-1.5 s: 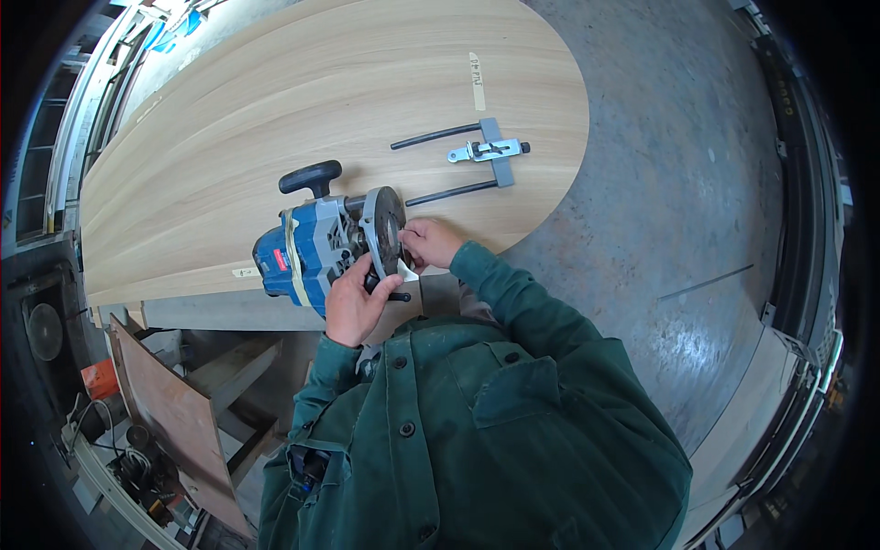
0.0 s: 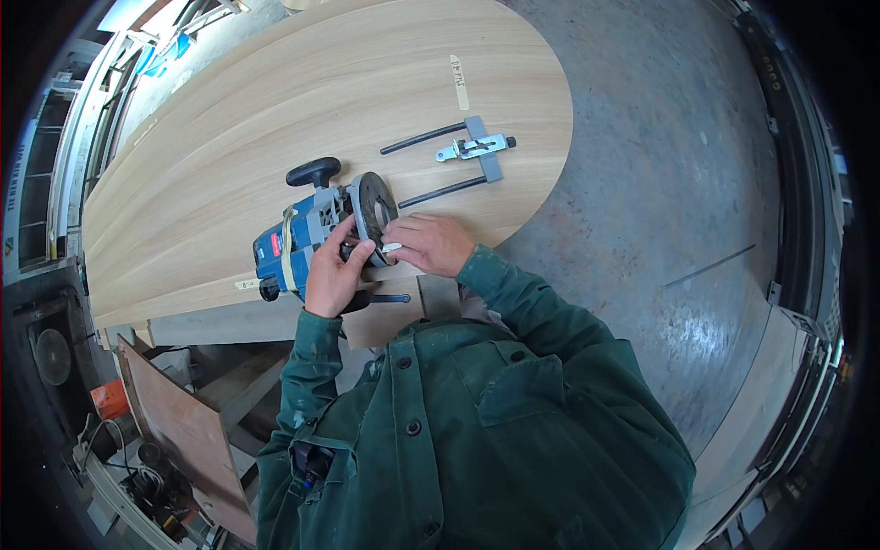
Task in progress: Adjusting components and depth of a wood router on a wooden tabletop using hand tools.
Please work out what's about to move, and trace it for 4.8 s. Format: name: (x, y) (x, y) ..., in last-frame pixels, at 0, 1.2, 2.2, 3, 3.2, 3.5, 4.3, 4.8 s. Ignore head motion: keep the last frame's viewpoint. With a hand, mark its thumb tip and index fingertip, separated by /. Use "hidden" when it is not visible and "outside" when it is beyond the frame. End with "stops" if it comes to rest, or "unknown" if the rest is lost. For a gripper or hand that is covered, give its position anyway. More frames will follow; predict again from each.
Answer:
metal router bit: hidden hidden (373, 287) (404, 217) stops
scrap of white tape: (392, 247) (552, 216) hidden hidden hidden hidden hidden hidden
left hand: (370, 246)/(358, 218) (370, 246)/(353, 217) (354, 293)/(342, 265) (337, 233)/(336, 226) (338, 232)/(335, 226) (339, 233)/(337, 228) (344, 228)/(332, 206) (347, 231)/(335, 210)
right hand: (392, 256)/(387, 239) (560, 209)/(548, 214) (372, 302)/(367, 287) (397, 226)/(394, 219) (400, 225)/(397, 220) (406, 226)/(400, 219) (389, 232)/(391, 218) (385, 233)/(388, 222)

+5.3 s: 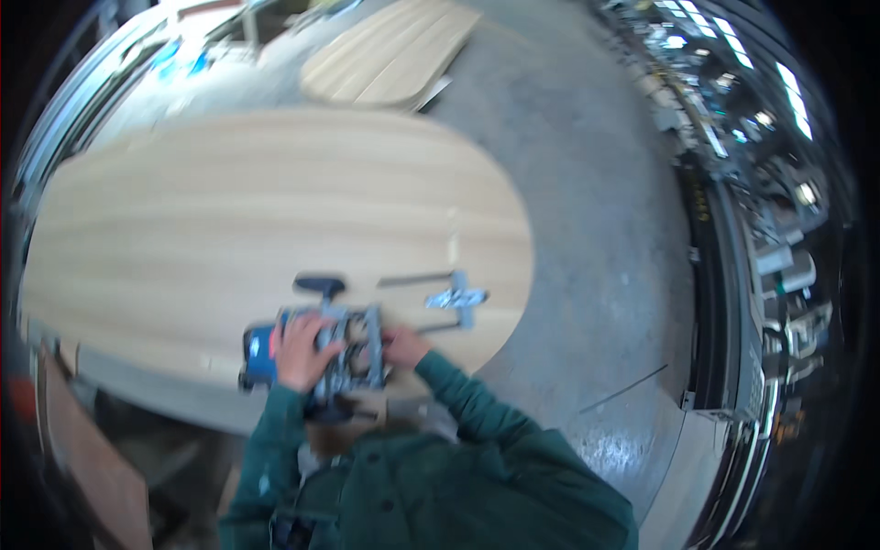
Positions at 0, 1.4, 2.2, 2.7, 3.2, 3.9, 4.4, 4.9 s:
right hand: (374, 348)/(377, 344) (379, 345)/(377, 356) (378, 353)/(378, 344) (376, 344)/(378, 346) (380, 346)/(381, 346) (383, 338)/(384, 342) (384, 332)/(385, 337) (385, 342)/(385, 340)

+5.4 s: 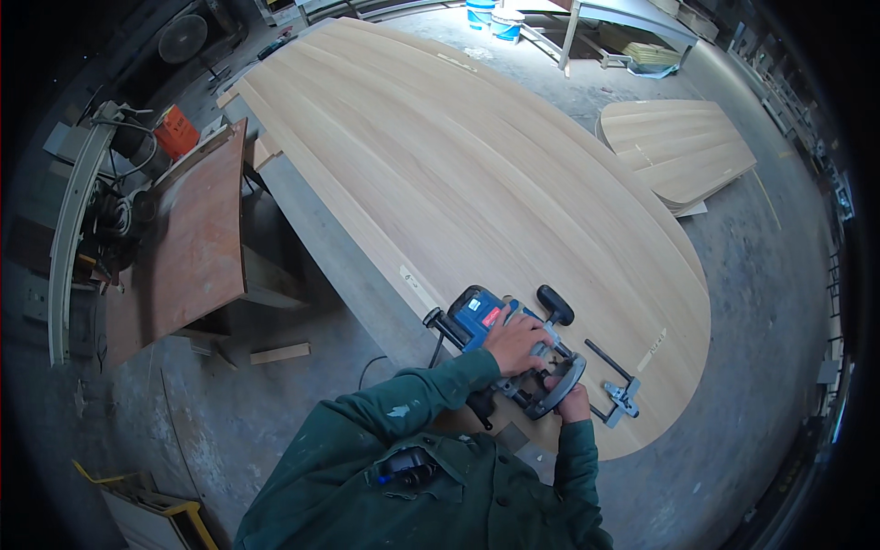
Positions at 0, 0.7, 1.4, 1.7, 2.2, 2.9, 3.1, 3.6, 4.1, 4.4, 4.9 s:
blue plunge router: (512, 348) (509, 344) (510, 349) (508, 350) (500, 347) (508, 349) (510, 350) (515, 351) (493, 338) stops
left hand: (541, 367)/(548, 343) (534, 363)/(542, 339) (535, 365)/(544, 343) (533, 365)/(542, 343) (518, 362)/(526, 340) (516, 356)/(528, 336) (518, 359)/(529, 338) (518, 357)/(534, 328) (522, 351)/(538, 319) (519, 345)/(536, 316) (516, 336)/(535, 312)
right hand: (551, 375)/(548, 380) (541, 377)/(540, 378) (545, 379)/(542, 383) (550, 392)/(547, 389) (527, 391)/(531, 382) (530, 381)/(536, 375) (536, 386)/(543, 377) (564, 383)/(570, 379) (519, 343)/(548, 336) stops

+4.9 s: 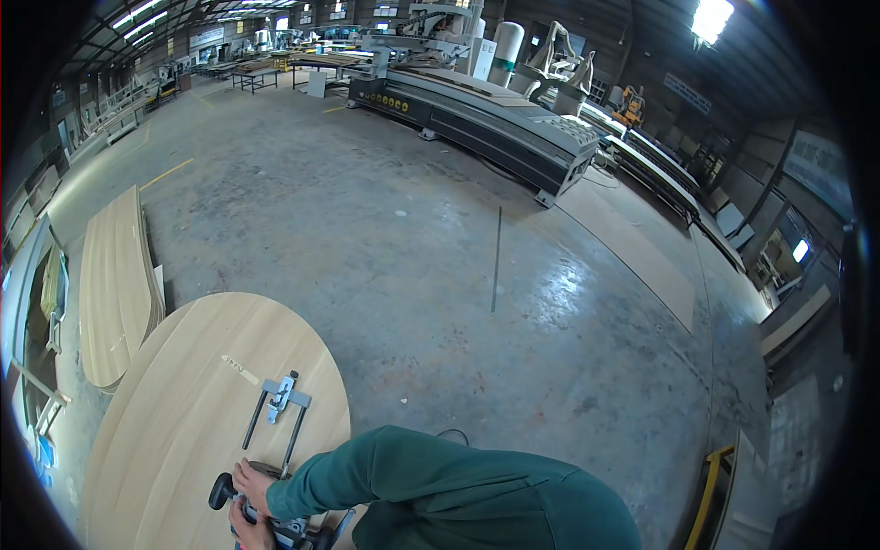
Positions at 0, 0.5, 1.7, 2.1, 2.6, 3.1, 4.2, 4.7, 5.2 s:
right hand: (262, 509)/(249, 486) (264, 511)/(246, 484) (270, 504)/(264, 484) (269, 505)/(264, 484) (269, 500)/(264, 486) (268, 498)/(265, 485) (275, 496)/(267, 487) (276, 494)/(265, 487) (275, 488)/(265, 480)

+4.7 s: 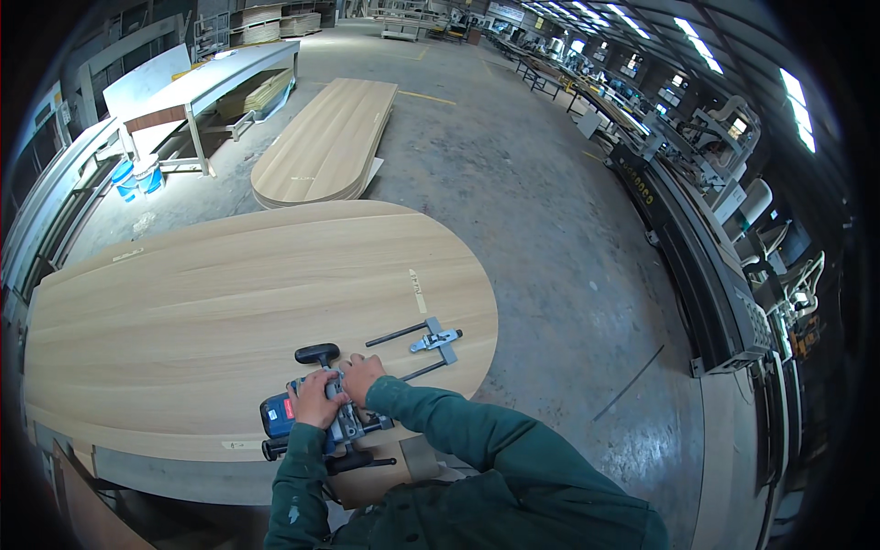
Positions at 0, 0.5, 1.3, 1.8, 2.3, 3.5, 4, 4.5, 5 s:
black open-end wrench: hidden hidden hidden hidden hidden (406, 479) (374, 411) (371, 408) (348, 369)
right hand: (354, 395)/(350, 382) (360, 390)/(358, 378) (365, 396)/(361, 381) (366, 395)/(361, 378) (374, 449)/(369, 438) (436, 489)/(435, 488) (389, 426)/(391, 419) (380, 416)/(386, 414) (339, 360)/(346, 357)

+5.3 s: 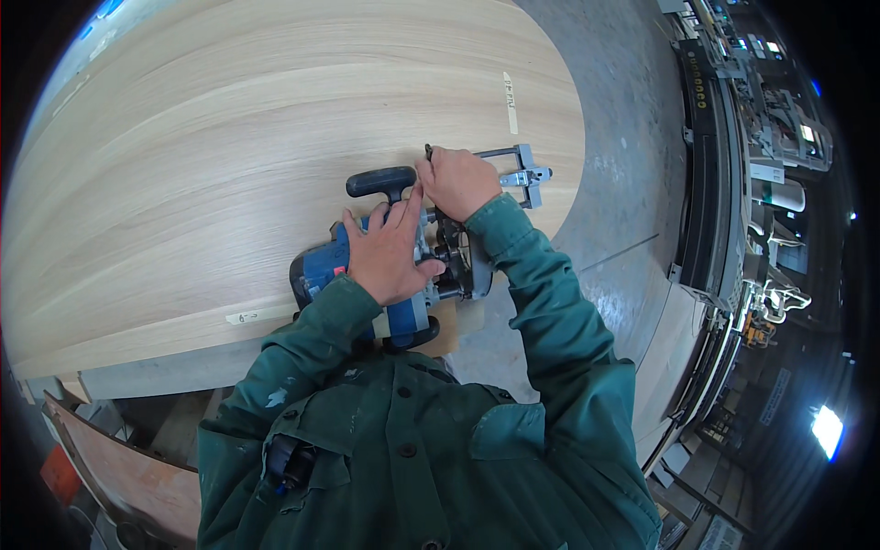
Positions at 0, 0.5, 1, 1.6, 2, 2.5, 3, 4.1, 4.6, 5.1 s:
black open-end wrench: (439, 203) (495, 284) (478, 291) (470, 287) (434, 209) (477, 222) (478, 286) hidden (499, 272) (474, 290)
right hand: (419, 160)/(436, 168) (516, 280)/(508, 276) (483, 300)/(483, 293) (476, 299)/(478, 290) (418, 177)/(433, 184) (474, 190)/(475, 192) (484, 294)/(487, 290) (417, 185)/(429, 182) (509, 279)/(513, 279) (481, 304)/(484, 297)

